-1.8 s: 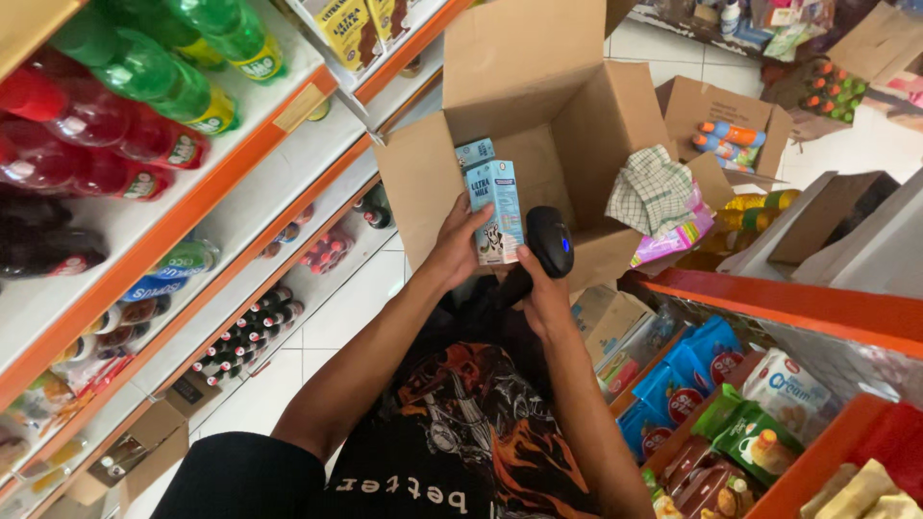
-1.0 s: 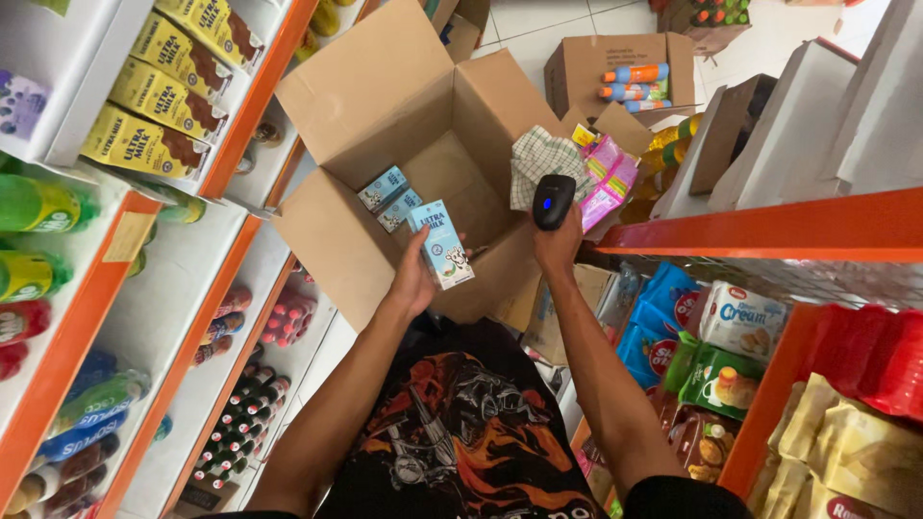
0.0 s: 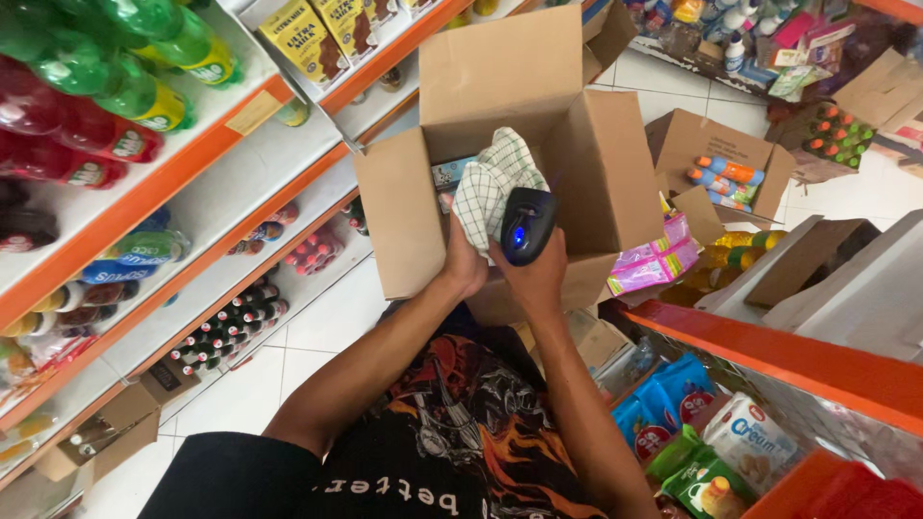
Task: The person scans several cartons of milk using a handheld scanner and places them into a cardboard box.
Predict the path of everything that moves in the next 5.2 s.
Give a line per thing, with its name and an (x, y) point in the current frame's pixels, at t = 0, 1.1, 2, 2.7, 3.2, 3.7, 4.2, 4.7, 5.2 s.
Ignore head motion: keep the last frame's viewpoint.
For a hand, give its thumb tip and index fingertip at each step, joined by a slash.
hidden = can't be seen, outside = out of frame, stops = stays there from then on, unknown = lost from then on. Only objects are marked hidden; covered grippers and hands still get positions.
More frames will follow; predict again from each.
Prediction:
black handheld barcode scanner: (526, 225) (510, 246) (538, 239) (602, 257) (667, 258) (617, 263) (602, 256) (532, 237) (545, 211)
white checkered cloth: (492, 183) (470, 212) (502, 208) (572, 227) (626, 237) (595, 243) (573, 246) (588, 253) (588, 253)
light blue Ultra Milk carton: hidden hidden (477, 199) (535, 219) (532, 243) (537, 239) (513, 235) (475, 227) (479, 198)
left hand: (456, 201)/(489, 180) (438, 216)/(469, 200) (472, 212)/(473, 192) (539, 225)/(534, 213) (518, 228)/(528, 226) (521, 222)/(544, 228) (488, 216)/(516, 220) (478, 221)/(466, 209) (483, 207)/(484, 187)
right hand: (490, 243)/(524, 220) (466, 254)/(501, 240) (502, 256)/(529, 237) (567, 272)/(581, 260) (631, 254)/(655, 255) (590, 268)/(616, 257) (567, 265)/(584, 263) (499, 264)/(512, 236) (503, 235)/(519, 206)

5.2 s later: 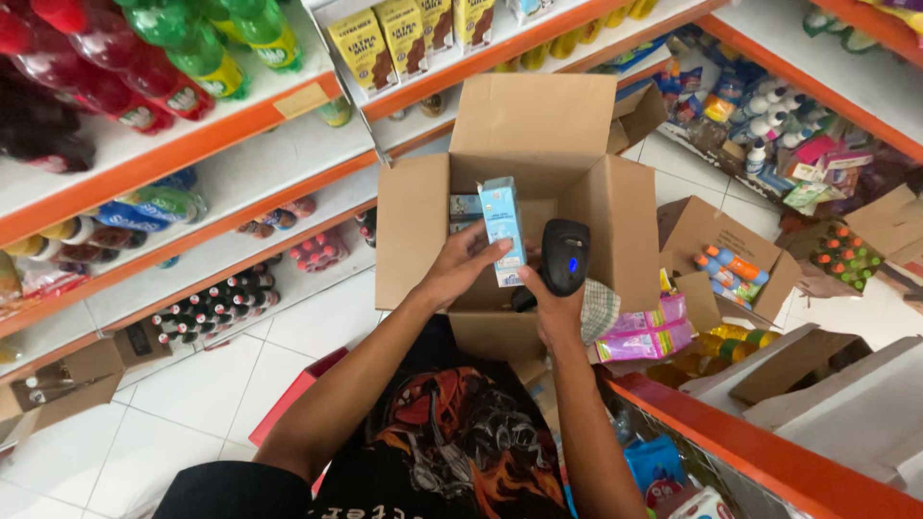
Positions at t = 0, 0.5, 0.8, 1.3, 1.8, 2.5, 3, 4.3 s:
black handheld barcode scanner: (564, 257) (607, 166) (634, 92) (641, 8) outside (631, 25) (668, 213) (545, 243)
light blue Ultra Milk carton: (503, 231) (565, 143) (598, 58) outside outside outside hidden hidden
left hand: (506, 240)/(510, 221) (558, 158)/(568, 128) (589, 70)/(580, 10) (590, 29)/outside (591, 33)/outside (574, 142)/(574, 83) (505, 240)/(490, 207) (470, 227)/(466, 217)
right hand: (520, 270)/(540, 246) (553, 185)/(573, 170) (581, 101)/(606, 93) (591, 15)/(619, 5) outside (596, 20)/(616, 20) (654, 194)/(657, 186) (526, 244)/(535, 253)

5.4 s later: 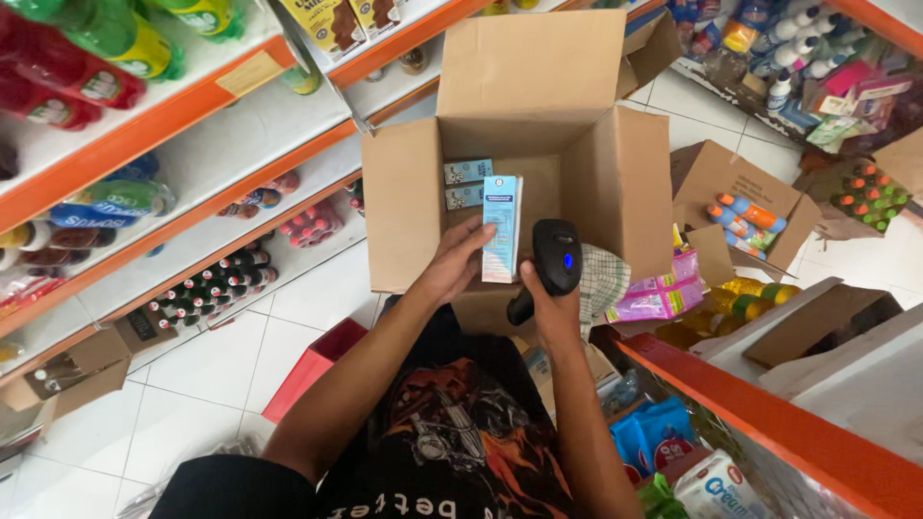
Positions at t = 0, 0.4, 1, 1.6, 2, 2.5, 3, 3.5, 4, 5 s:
black handheld barcode scanner: (555, 257) (537, 267) (523, 270) (505, 277) (483, 298) (480, 302) (531, 266) (577, 189) (642, 74) outside
light blue Ultra Milk carton: (500, 228) (475, 250) (469, 248) (435, 214) (433, 196) (444, 195) (464, 204) (534, 165) (620, 8) outside
left hand: (487, 227)/(501, 221) (464, 237)/(496, 231) (475, 248)/(484, 220) (459, 230)/(461, 185) (456, 208)/(456, 159) (461, 210)/(462, 160) (478, 221)/(479, 178) (524, 196)/(534, 149) (602, 67)/outside outside
right hand: (524, 267)/(529, 254) (498, 281)/(515, 254) (481, 286)/(500, 259) (471, 293)/(475, 280) (451, 317)/(460, 312) (447, 321)/(463, 317) (494, 278)/(500, 266) (521, 217)/(541, 201) (584, 83)/(608, 77) outside

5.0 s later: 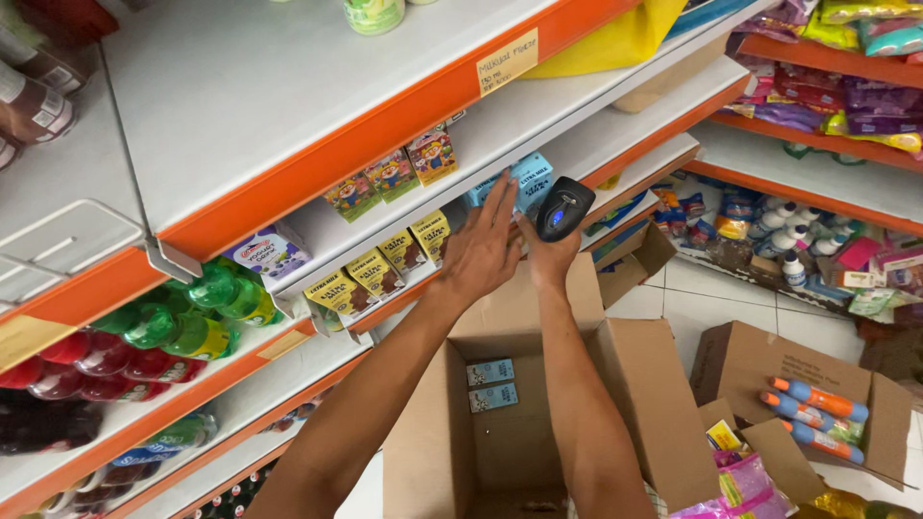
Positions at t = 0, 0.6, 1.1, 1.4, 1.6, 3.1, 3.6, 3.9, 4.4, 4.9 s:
black handheld barcode scanner: (562, 209) (560, 197) (546, 178) (543, 181) (573, 234) (529, 401) (573, 447) (545, 481) (550, 498) (542, 511)
light blue Ultra Milk carton: (532, 179) (523, 169) (516, 159) (514, 168) stops
light blue Ultra Milk carton: (492, 398) (492, 398) (492, 398) (492, 398) (492, 398) (493, 373) (507, 414) (488, 454) (476, 454) (470, 465)
left hand: (516, 243)/(509, 180) (510, 238)/(503, 177) (513, 236)/(506, 175) (517, 242)/(509, 183) (524, 293)/(515, 244) (494, 386)/(482, 371) (499, 409)/(512, 402) (485, 443)/(500, 423) (476, 455)/(478, 418) (478, 468)/(469, 425)
right hand: (519, 216)/(539, 210) (526, 199)/(539, 198) (514, 180)/(528, 179) (517, 188)/(525, 186) (540, 234)/(545, 226) (512, 410)/(525, 411) (541, 452)/(549, 442) (510, 491)/(528, 473) (486, 510)/(518, 480) (505, 518)/(518, 489)

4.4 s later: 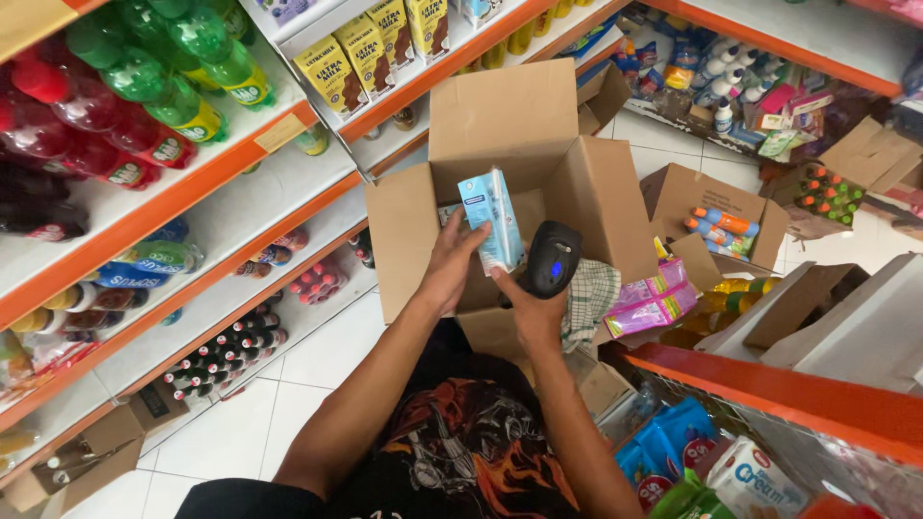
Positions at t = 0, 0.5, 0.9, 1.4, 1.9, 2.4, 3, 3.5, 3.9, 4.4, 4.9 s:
black handheld barcode scanner: (551, 259) (543, 273) (540, 270) (501, 272) (497, 286) (503, 287) (550, 222) (574, 136) (593, 44) (570, 3) outside
light blue Ultra Milk carton: (492, 221) (486, 232) (482, 243) (432, 209) (454, 180) (478, 181) (498, 182) (539, 107) (563, 11) outside outside
left hand: (490, 226)/(488, 207) (492, 238)/(479, 215) (490, 249)/(483, 223) (441, 212)/(435, 189) (449, 178)/(452, 156) (478, 180)/(470, 151) (485, 181)/(505, 174) (528, 118)/(534, 94) (532, 27)/outside (533, 2)/outside outside
right hand: (497, 274)/(524, 251) (513, 279)/(521, 263) (495, 288)/(516, 267) (472, 286)/(474, 273) (469, 304)/(476, 297) (472, 303)/(481, 298) (515, 231)/(524, 220) (523, 153)/(545, 141) (541, 48)/(569, 37) (521, 16)/(547, 4) outside

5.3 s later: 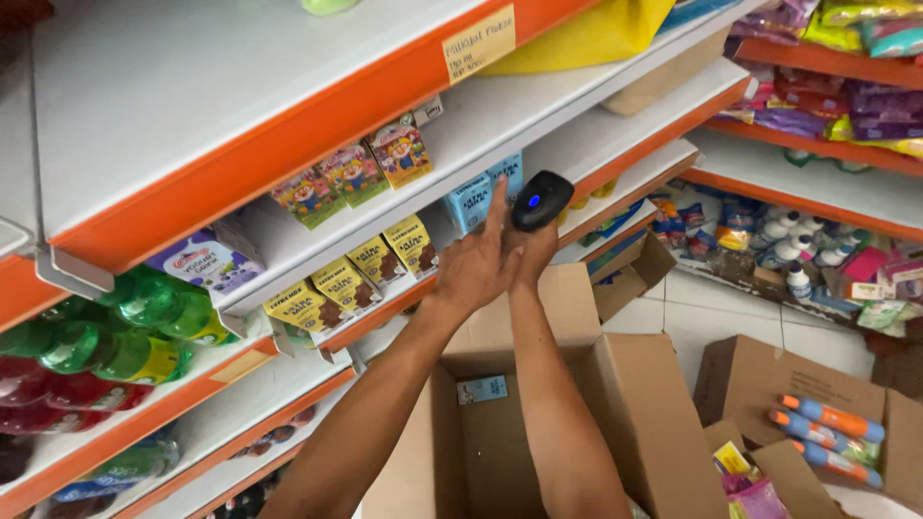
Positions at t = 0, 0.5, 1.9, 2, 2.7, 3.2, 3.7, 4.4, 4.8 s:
black handheld barcode scanner: (541, 200) (584, 369) (570, 443) (602, 470) outside outside outside outside outside
light blue Ultra Milk carton: (482, 389) (482, 389) (503, 414) (516, 427) (538, 494) (512, 502) outside outside outside
left hand: (519, 245)/(491, 170) (500, 391)/(499, 389) (512, 418)/(498, 415) (524, 433)/(512, 426) (533, 514)/(547, 483) (515, 517)/(529, 510) outside/(539, 514) (521, 516)/(543, 506) (503, 500)/(548, 513)
right hand: (508, 209)/(522, 205) (553, 354)/(554, 346) (543, 443)/(558, 458) (574, 470)/(595, 474) outside/(585, 498) outside outside outside outside

